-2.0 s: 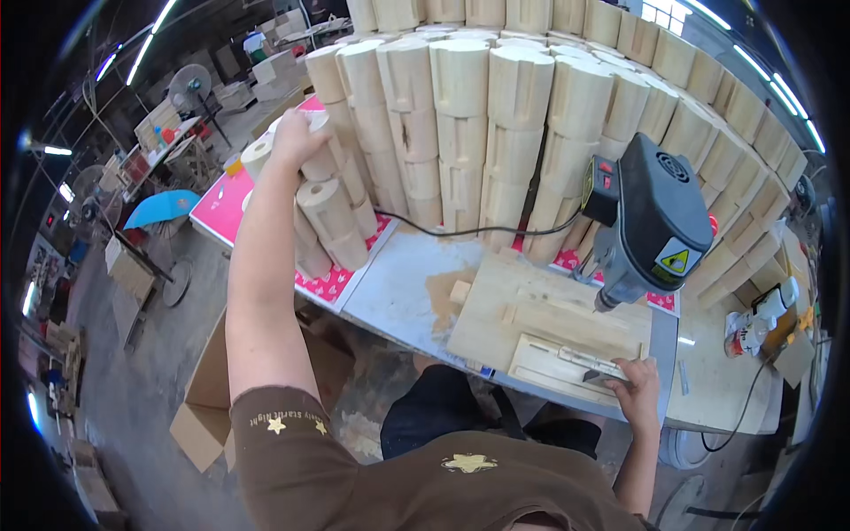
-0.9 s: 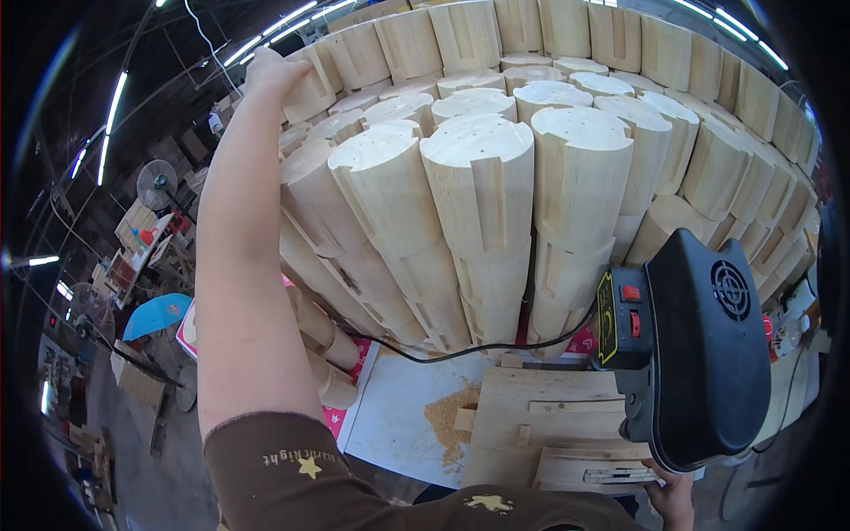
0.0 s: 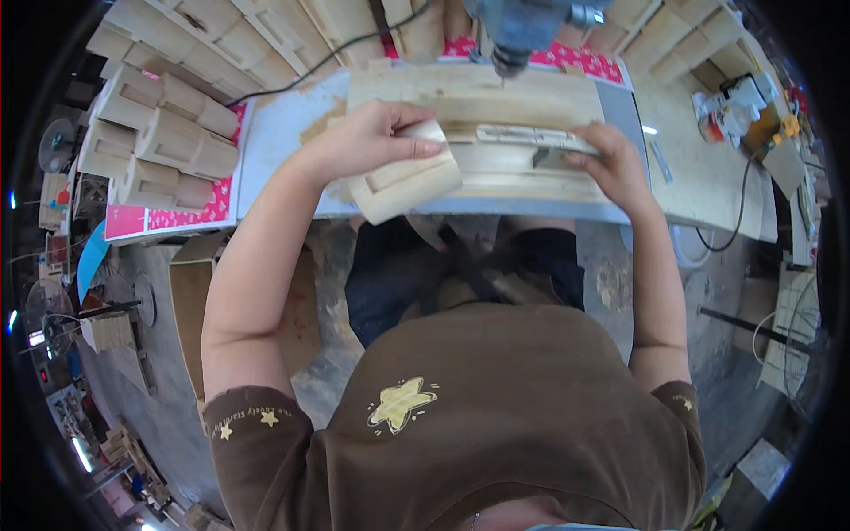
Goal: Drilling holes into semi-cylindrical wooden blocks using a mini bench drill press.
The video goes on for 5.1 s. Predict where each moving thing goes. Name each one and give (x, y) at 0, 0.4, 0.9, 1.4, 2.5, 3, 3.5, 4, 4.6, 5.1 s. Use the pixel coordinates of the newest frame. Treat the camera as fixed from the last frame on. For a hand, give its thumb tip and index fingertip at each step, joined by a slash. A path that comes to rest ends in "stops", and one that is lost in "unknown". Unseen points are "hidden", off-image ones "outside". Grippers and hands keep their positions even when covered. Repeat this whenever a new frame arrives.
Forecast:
grooved wooden block: (405, 175) (435, 175) (474, 170) (477, 116) (485, 112) (514, 115) (524, 117) (518, 110) (468, 128) (422, 153)
wooden jig with metal guide: (525, 159) (527, 179) (528, 177) (523, 127) (530, 126) (554, 130) (561, 134) (558, 132) (529, 139) (516, 166)
left hand: (431, 150)/(432, 117) (473, 136)/(471, 123) (361, 106)/(384, 103) (468, 157)/(432, 112) (467, 155)/(443, 110) (489, 154)/(470, 110) (498, 153)/(476, 115) (503, 147)/(484, 108) (440, 160)/(428, 133) (389, 129)/(384, 148)
right hand: (573, 160)/(575, 135) (565, 163)/(564, 141) (545, 177)/(547, 152) (539, 116)/(542, 92) (590, 106)/(581, 93) outside (599, 107)/(588, 97) outside (580, 139)/(586, 118) (575, 158)/(580, 136)

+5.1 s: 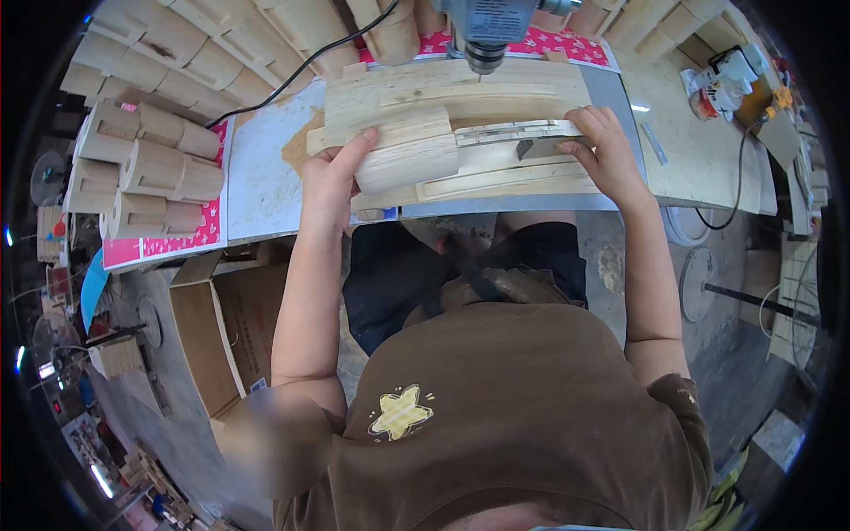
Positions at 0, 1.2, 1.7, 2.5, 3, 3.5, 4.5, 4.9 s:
grooved wooden block: (405, 151) (457, 110) (459, 112) (487, 107) (491, 109) (500, 108) (387, 146) (479, 132)
wooden jig with metal guide: (505, 157) (502, 121) (507, 123) (533, 122) (533, 121) (544, 118) (511, 139) (528, 144)
drill press feed lever: hidden hidden (617, 0) (595, 29) (584, 44) outside hidden hidden
left hand: (369, 130)/(367, 149) (442, 154)/(413, 112) (443, 154)/(415, 111) (465, 150)/(442, 107) (468, 149)/(446, 106) (475, 146)/(454, 105) (349, 135)/(352, 158) (439, 116)/(436, 141)
right hand: (566, 144)/(570, 121) (544, 84)/(556, 47) outside unknown

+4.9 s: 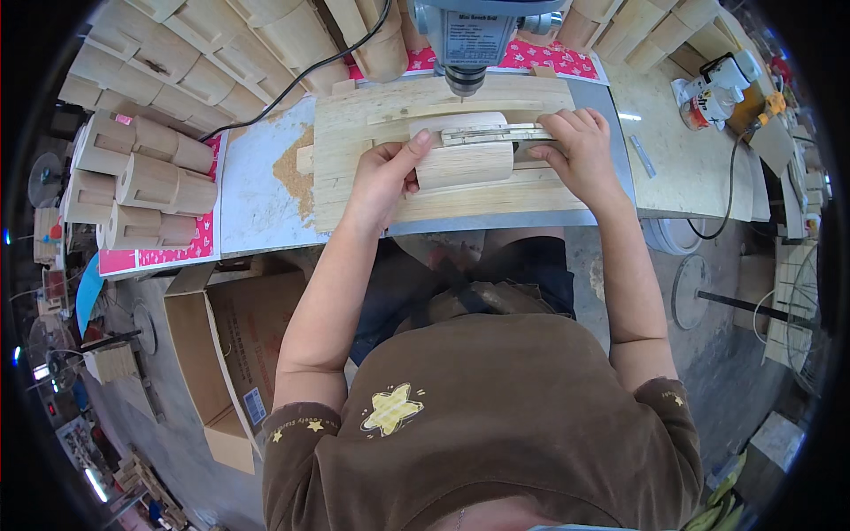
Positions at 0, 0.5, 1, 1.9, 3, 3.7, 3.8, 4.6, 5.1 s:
grooved wooden block: (462, 151) (478, 142) (445, 125) (442, 126) (475, 126) (471, 125) (466, 127) (197, 224) (72, 248)
wooden jig with metal guide: (511, 162) (523, 152) (490, 133) (491, 138) (519, 138) (518, 136) (514, 139) (486, 185) (488, 186)
left hand: (422, 137)/(421, 160) (460, 184)/(429, 139) (427, 170)/(405, 131) (426, 168)/(407, 133) (457, 165)/(435, 125) (460, 160)/(442, 132) (448, 165)/(434, 140) (151, 225)/(169, 220) (66, 229)/(64, 242)
right hand: (538, 148)/(543, 125) (540, 146)/(541, 118) (513, 122)/(515, 89) (545, 108)/(538, 101) (545, 108)/(544, 109) (563, 24)/(568, 9) (538, 133)/(539, 109) (548, 177)/(547, 153) (553, 178)/(550, 152)

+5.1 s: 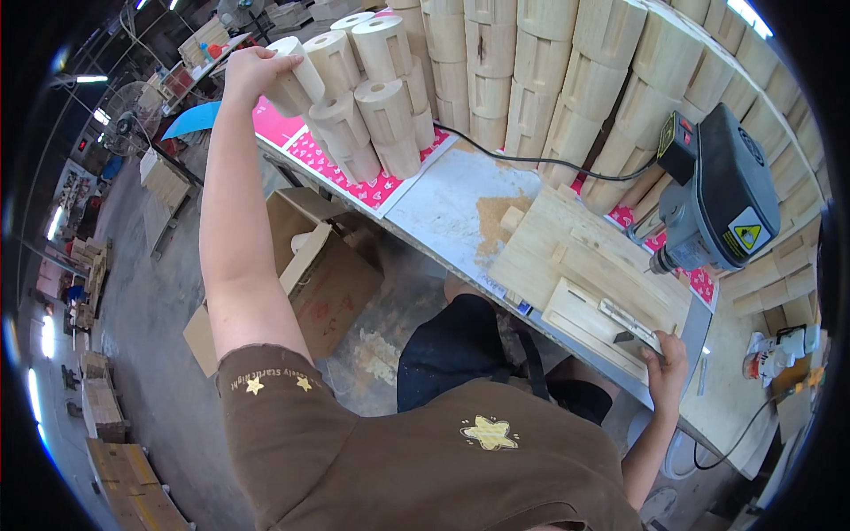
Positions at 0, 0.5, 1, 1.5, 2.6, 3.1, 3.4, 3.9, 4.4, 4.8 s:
grooved wooden block: (292, 77) (306, 77) (328, 77) (400, 97) stops
grooved wooden block: hidden hidden hidden hidden outside outside (560, 273) (569, 297) (585, 315) (625, 281)
wooden jig with metal guide: (606, 332) (610, 327) (605, 328) (607, 329) (589, 361) (599, 329) (615, 317) (623, 332) (615, 342) (645, 307)
left hand: (300, 59)/(281, 64) (311, 62)/(293, 65) (333, 61)/(309, 65) (377, 10)/outside outside outside (591, 261)/(597, 238) (609, 280)/(610, 274) (558, 234)/(566, 254) (595, 308)/(597, 265)
right hand: (647, 354)/(658, 336) (646, 356)/(657, 339) (645, 355)/(655, 338) (643, 358)/(653, 342) (619, 390)/(635, 386) (630, 363)/(646, 346) (652, 338)/(664, 318) (656, 336)/(664, 319) (635, 347)/(646, 329) (661, 314)/(672, 296)

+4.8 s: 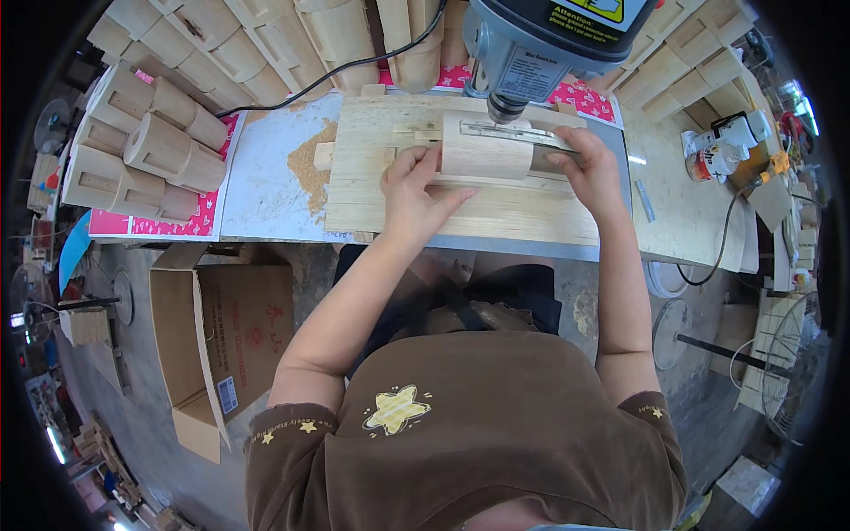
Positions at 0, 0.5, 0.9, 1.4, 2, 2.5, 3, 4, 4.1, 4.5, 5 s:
grooved wooden block: (486, 147) (462, 147) (454, 147) (460, 143) (488, 147) (491, 148) (490, 147) (476, 177) (481, 174) (466, 143) (464, 145)
wooden jig with metal guide: (529, 162) (505, 162) (496, 163) (503, 161) (528, 163) (531, 165) (533, 164) (517, 191) (521, 189) (507, 160) (506, 162)
drill press feed lever: hidden hidden (625, 63) (590, 108) (606, 88) (616, 88) hidden hidden hidden hidden hidden
left hand: (467, 194)/(442, 147) (438, 189)/(419, 147) (440, 188)/(420, 144) (440, 186)/(420, 140) (465, 188)/(449, 144) (468, 187)/(453, 142) (466, 182)/(456, 152) (431, 148)/(433, 177) (432, 157)/(432, 172) (451, 188)/(421, 139) (445, 184)/(421, 138)
right hand: (554, 160)/(557, 135) (602, 88)/(614, 65) (665, 41)/(651, 43) (572, 152)/(574, 150) (628, 98)/(621, 108) (620, 91)/(624, 91) (561, 139)/(571, 123) (546, 187)/(551, 162) (549, 185)/(554, 160) (535, 155)/(538, 126) outside

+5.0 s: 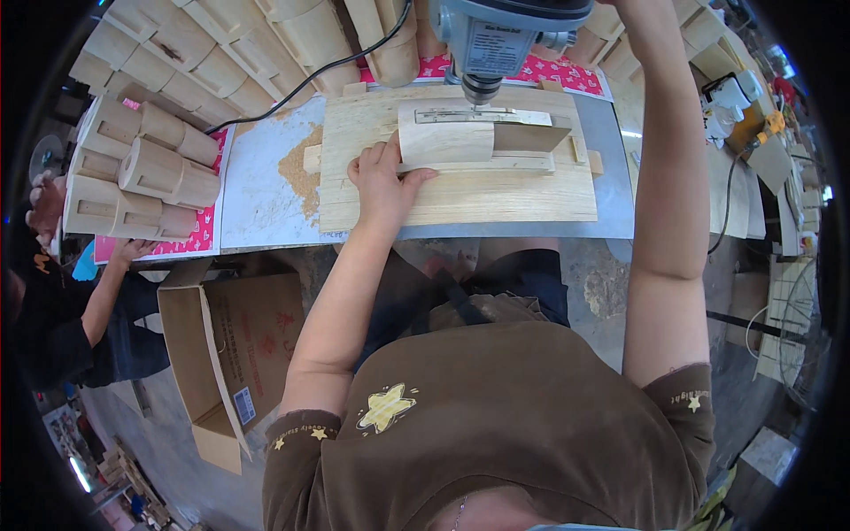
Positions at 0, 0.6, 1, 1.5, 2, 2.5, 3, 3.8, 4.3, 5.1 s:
grooved wooden block: (446, 134) (444, 134) (455, 136) (477, 132) (476, 131) (453, 141) (388, 185) (448, 134) (444, 135) (467, 132)
wooden jig with metal guide: (491, 146) (491, 146) (500, 145) (520, 145) (521, 145) (513, 149) (492, 179) (493, 146) (490, 147) (512, 146)
drill press feed lever: hidden (567, 79) (570, 75) (576, 69) (582, 13) hidden hidden hidden hidden hidden
left hand: (433, 175)/(402, 132) (432, 176)/(403, 131) (443, 175)/(412, 133) (461, 173)/(430, 130) (462, 173)/(435, 132) (433, 176)/(416, 151) (352, 163)/(358, 182) (434, 179)/(404, 136) (427, 176)/(407, 134) (444, 175)/(425, 133)
right hand: outside (553, 124)/(549, 118) outside (571, 110)/(569, 112) outside (542, 145)/(548, 123) (541, 168)/(546, 145) (521, 136)/(519, 104) outside outside

